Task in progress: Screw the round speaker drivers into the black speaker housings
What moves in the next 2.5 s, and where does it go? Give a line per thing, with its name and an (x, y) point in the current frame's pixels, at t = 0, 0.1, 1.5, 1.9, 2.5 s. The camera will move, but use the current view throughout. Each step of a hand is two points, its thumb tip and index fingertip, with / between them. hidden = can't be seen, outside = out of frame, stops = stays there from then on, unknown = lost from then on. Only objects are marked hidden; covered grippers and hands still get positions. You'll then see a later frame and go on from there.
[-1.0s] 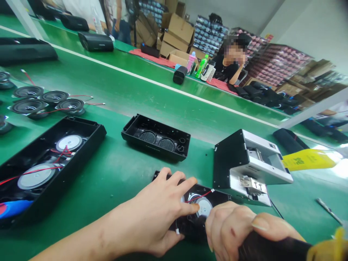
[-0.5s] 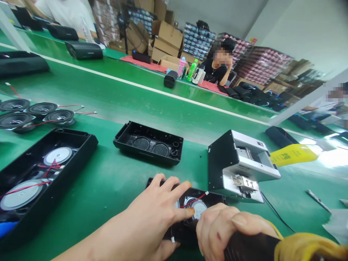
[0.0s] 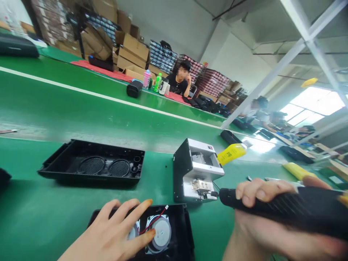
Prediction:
black electric screwdriver: (276, 209) (290, 200) (232, 238) (217, 235) (194, 230)
black speaker housing with two drivers: (144, 232) (144, 231) (141, 243) (138, 242) (136, 241)
left hand: (115, 243)/(153, 231) (117, 237)/(152, 230) outside/(133, 230) outside/(134, 233) outside/(134, 234)

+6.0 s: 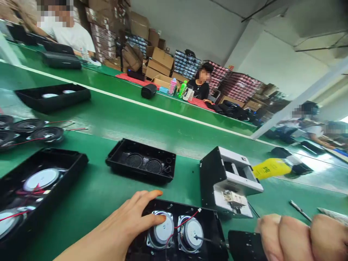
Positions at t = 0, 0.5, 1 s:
black speaker housing with two drivers: (177, 233) (168, 232) (162, 235)
left hand: (141, 258)/(163, 223) outside/(167, 224) outside/(166, 224)

